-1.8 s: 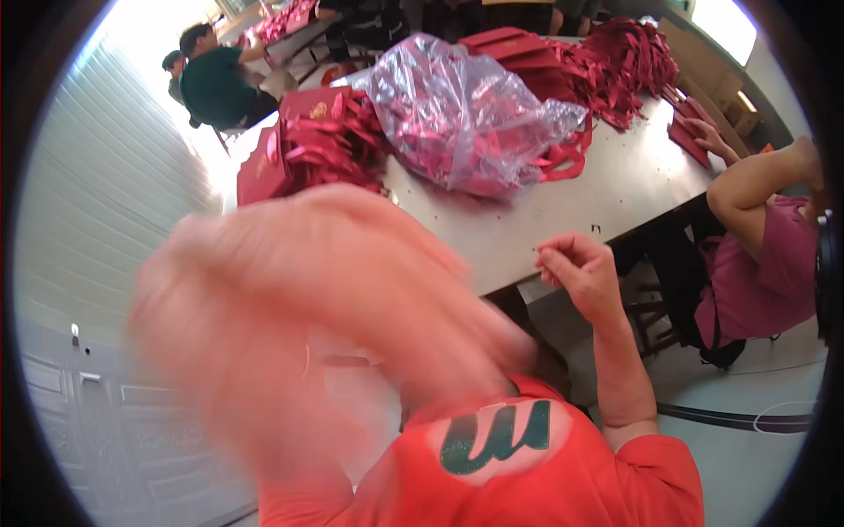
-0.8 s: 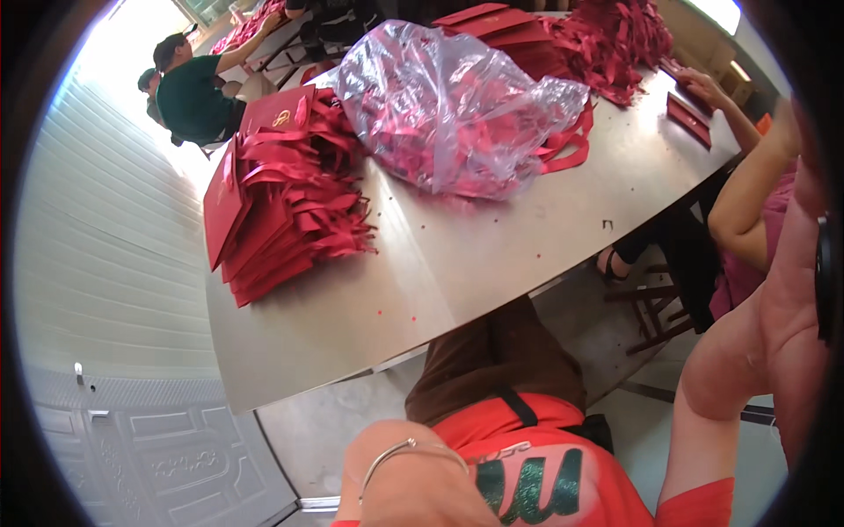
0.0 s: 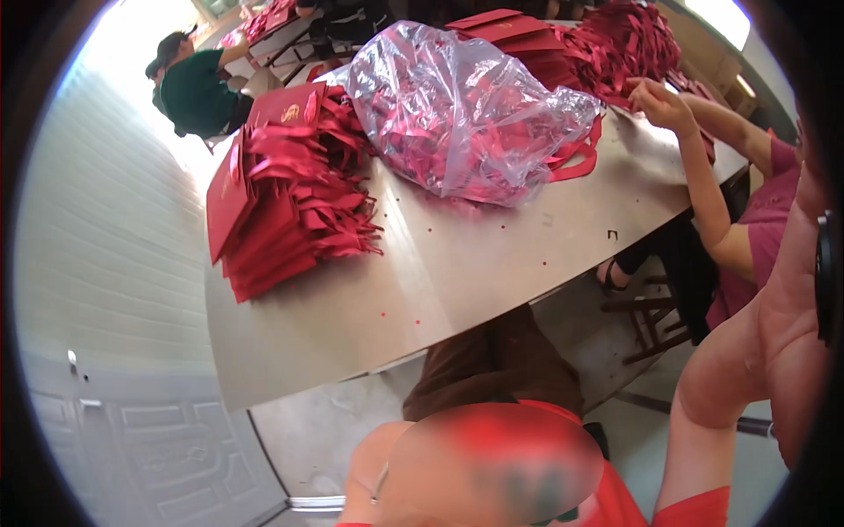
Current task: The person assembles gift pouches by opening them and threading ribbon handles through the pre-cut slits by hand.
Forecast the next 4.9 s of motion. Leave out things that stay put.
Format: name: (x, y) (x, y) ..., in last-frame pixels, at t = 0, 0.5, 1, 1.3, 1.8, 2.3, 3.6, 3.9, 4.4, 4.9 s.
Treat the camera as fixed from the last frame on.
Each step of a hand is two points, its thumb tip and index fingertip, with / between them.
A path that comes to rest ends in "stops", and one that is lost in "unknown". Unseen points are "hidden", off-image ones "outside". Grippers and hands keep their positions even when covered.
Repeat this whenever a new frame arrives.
red paper gift bag with gold logo: (494, 24) (494, 24) (494, 24) (494, 24) (494, 24) (494, 24) (473, 40) (480, 38) (504, 37) (599, 110)
left hand: (623, 503)/(638, 469) (656, 492)/(670, 464) (653, 486)/(676, 464) (665, 491)/(692, 470) (649, 476)/(664, 440) (455, 229)/(408, 180) (501, 205)/(498, 194) (496, 199)/(496, 190) (495, 195)/(493, 185) (505, 193)/(483, 158)
right hand: (774, 336)/(809, 232) (773, 335)/(810, 220) (744, 322)/(782, 183) (742, 309)/(775, 173) (758, 310)/(785, 198) (687, 121)/(683, 81) (481, 46)/(474, 35) (484, 48)/(487, 42) (504, 25)/(517, 23) (601, 65)/(580, 68)

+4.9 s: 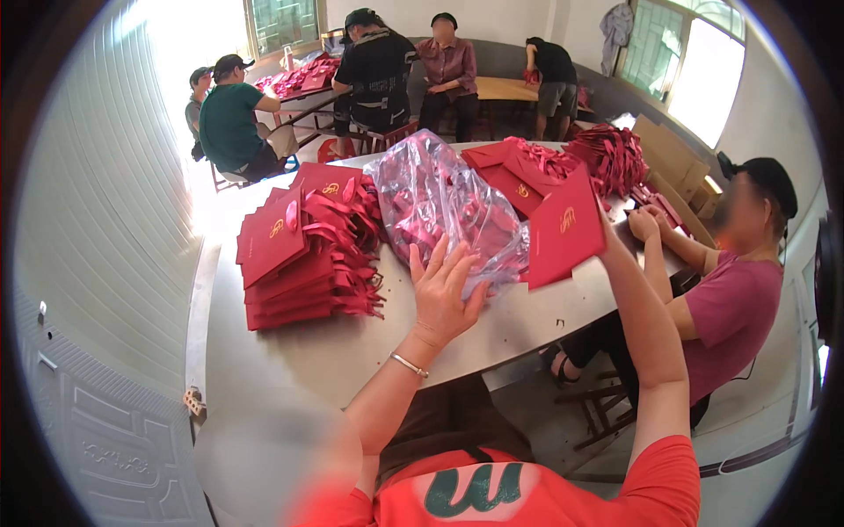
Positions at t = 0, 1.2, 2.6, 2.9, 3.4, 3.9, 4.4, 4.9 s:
red paper gift bag with gold logo: (566, 231) (428, 330) (437, 384) (468, 429) (462, 437) (426, 369) (448, 367) (460, 391)
red satin ribbon handle: (546, 273) (546, 273) (546, 273) (546, 273) (547, 274) (556, 279) (529, 299) (507, 300)
left hand: (491, 284)/(480, 258) (409, 355)/(407, 337) (416, 361)/(423, 330) (457, 400)/(458, 387) (460, 414)/(455, 407) (430, 327)/(423, 324) (445, 321)/(454, 319) (459, 348)/(475, 346)
right hand: (576, 194)/(559, 196) (462, 326)/(464, 327) (458, 372)/(466, 366) (467, 398)/(472, 393) (533, 294)/(532, 286) (548, 299)/(551, 297) (500, 319)/(499, 316) (492, 336)/(487, 326)

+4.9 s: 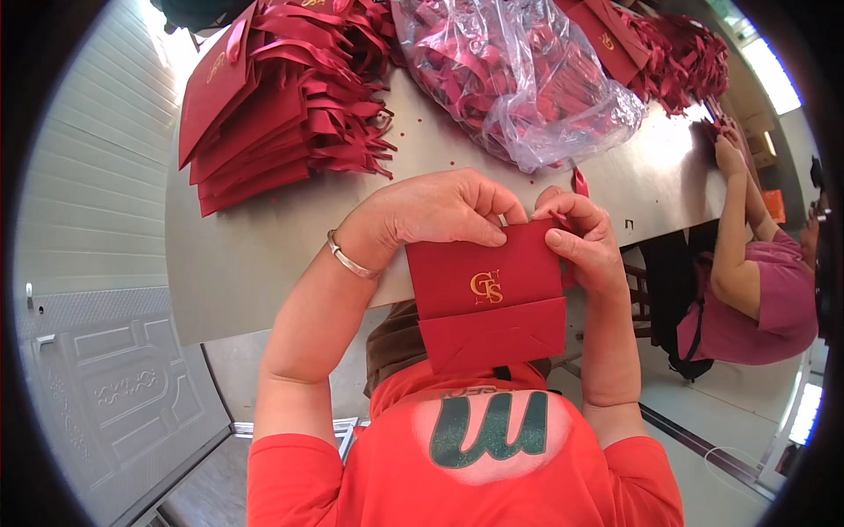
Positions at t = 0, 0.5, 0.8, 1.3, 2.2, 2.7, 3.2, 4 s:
red paper gift bag with gold logo: (489, 296) (503, 320) (496, 331) (505, 337) (506, 335) (501, 315) (507, 331) (510, 331)
red satin ribbon handle: (579, 183) (582, 202) (581, 211) (580, 220) (597, 241) hidden hidden hidden
left hand: (499, 242)/(521, 240) (513, 270)/(526, 273) (499, 285)/(519, 291) (508, 293)/(533, 299) (525, 300)/(535, 295) (517, 274)/(520, 268) (523, 289)/(532, 290) (529, 286)/(538, 284)
right hand: (549, 230)/(541, 212) (558, 272)/(558, 262) (552, 278)/(554, 271) (554, 283)/(555, 274) (549, 281)/(548, 270) (552, 263)/(554, 260) (546, 271)/(547, 265) (550, 270)/(550, 267)

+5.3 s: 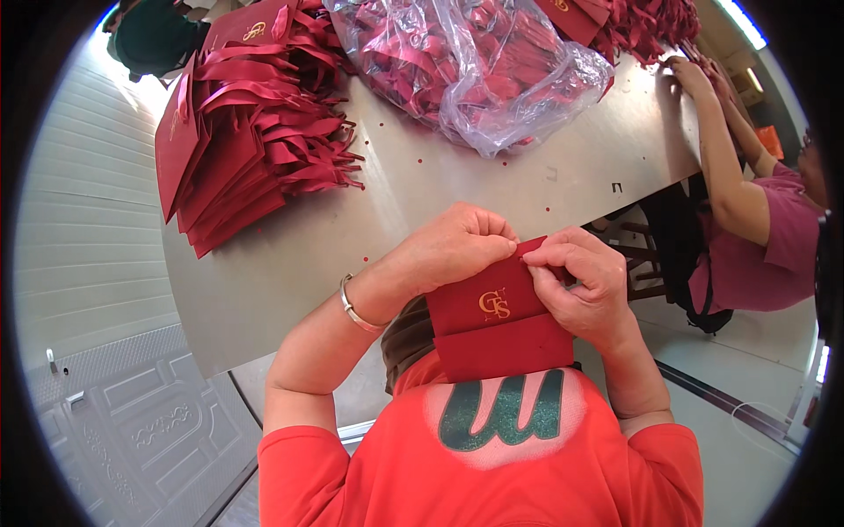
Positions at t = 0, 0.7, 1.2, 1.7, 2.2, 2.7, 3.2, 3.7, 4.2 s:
red paper gift bag with gold logo: (498, 314) (493, 315) (495, 314) (489, 328) (487, 364) (520, 404) (506, 382) (490, 364) (456, 282)
red satin ribbon handle: hidden hidden hidden hidden hidden (559, 366) (543, 347) (476, 252) (475, 219)
left hand: (512, 248)/(516, 258) (513, 247)/(520, 251) (509, 246)/(527, 245) (506, 272)/(523, 271) (505, 319)/(506, 306) (542, 374)/(544, 358) (514, 351)/(515, 334) (495, 320)/(497, 308) (454, 222)/(455, 210)
right hand: (542, 264)/(535, 258) (526, 261)/(528, 253) (529, 256)/(533, 252) (527, 278)/(537, 254) (517, 300)/(492, 287) (539, 353)/(499, 342) (487, 296)/(475, 277) (460, 194)/(464, 178) (443, 149)/(444, 131)

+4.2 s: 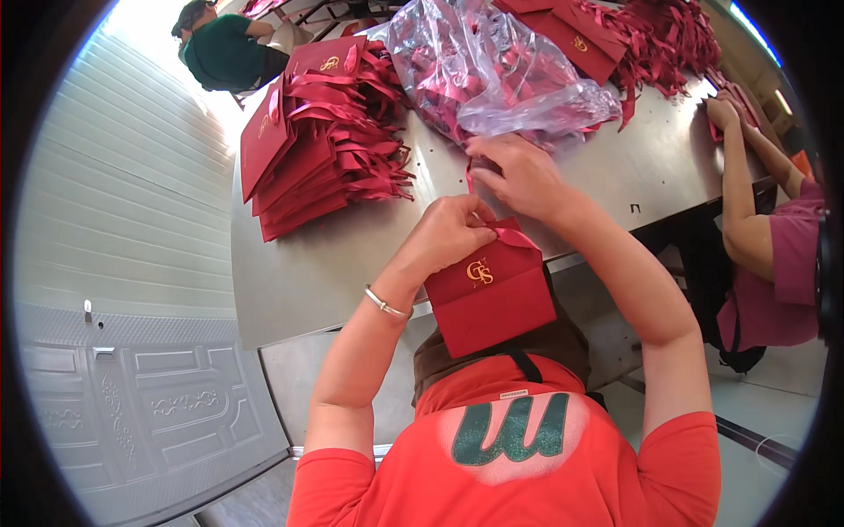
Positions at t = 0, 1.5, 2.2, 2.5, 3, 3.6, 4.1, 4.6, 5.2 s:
red paper gift bag with gold logo: (488, 290) (486, 277) (489, 274) (490, 273) (483, 274) (482, 279) stops
red satin ribbon handle: (508, 235) (543, 224) (514, 208) (518, 216) (496, 212) (473, 193) (471, 193) (473, 192) (479, 193)
left hand: (489, 236)/(491, 226) (484, 219)/(486, 212) (486, 217)/(487, 213) (487, 215)/(488, 212) (470, 209)/(479, 201) (442, 246)/(454, 241) (433, 250)/(444, 245) (442, 244)/(450, 240) (452, 239)/(448, 245)
right hand: (482, 172)/(484, 157) (592, 252)/(572, 229) (582, 178)/(555, 157) (565, 189)/(546, 180) (498, 205)/(487, 212) (490, 211)/(486, 211) (493, 213)/(493, 208) (493, 217)/(490, 209) (496, 234)/(492, 224)

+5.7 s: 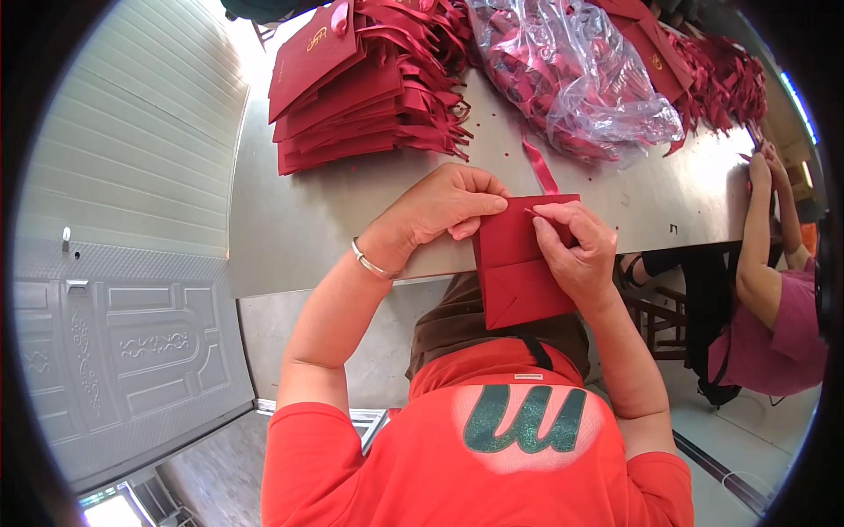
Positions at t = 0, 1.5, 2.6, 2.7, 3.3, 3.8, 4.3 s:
red satin ribbon handle: (541, 170) (542, 167) (537, 224) (543, 228) (534, 270) (533, 245) (529, 233)
left hand: (503, 202)/(507, 208) (507, 208)/(511, 217) (502, 205)/(512, 208) (502, 209)/(513, 208) (497, 215)/(499, 197) (505, 229)/(509, 214) (496, 242)/(514, 215)
right hand: (541, 219)/(542, 209) (529, 219)/(538, 220) (534, 187)/(532, 179) (542, 162)/(538, 152) (518, 215)/(488, 203) (513, 164)/(496, 147) (507, 129)/(504, 118)

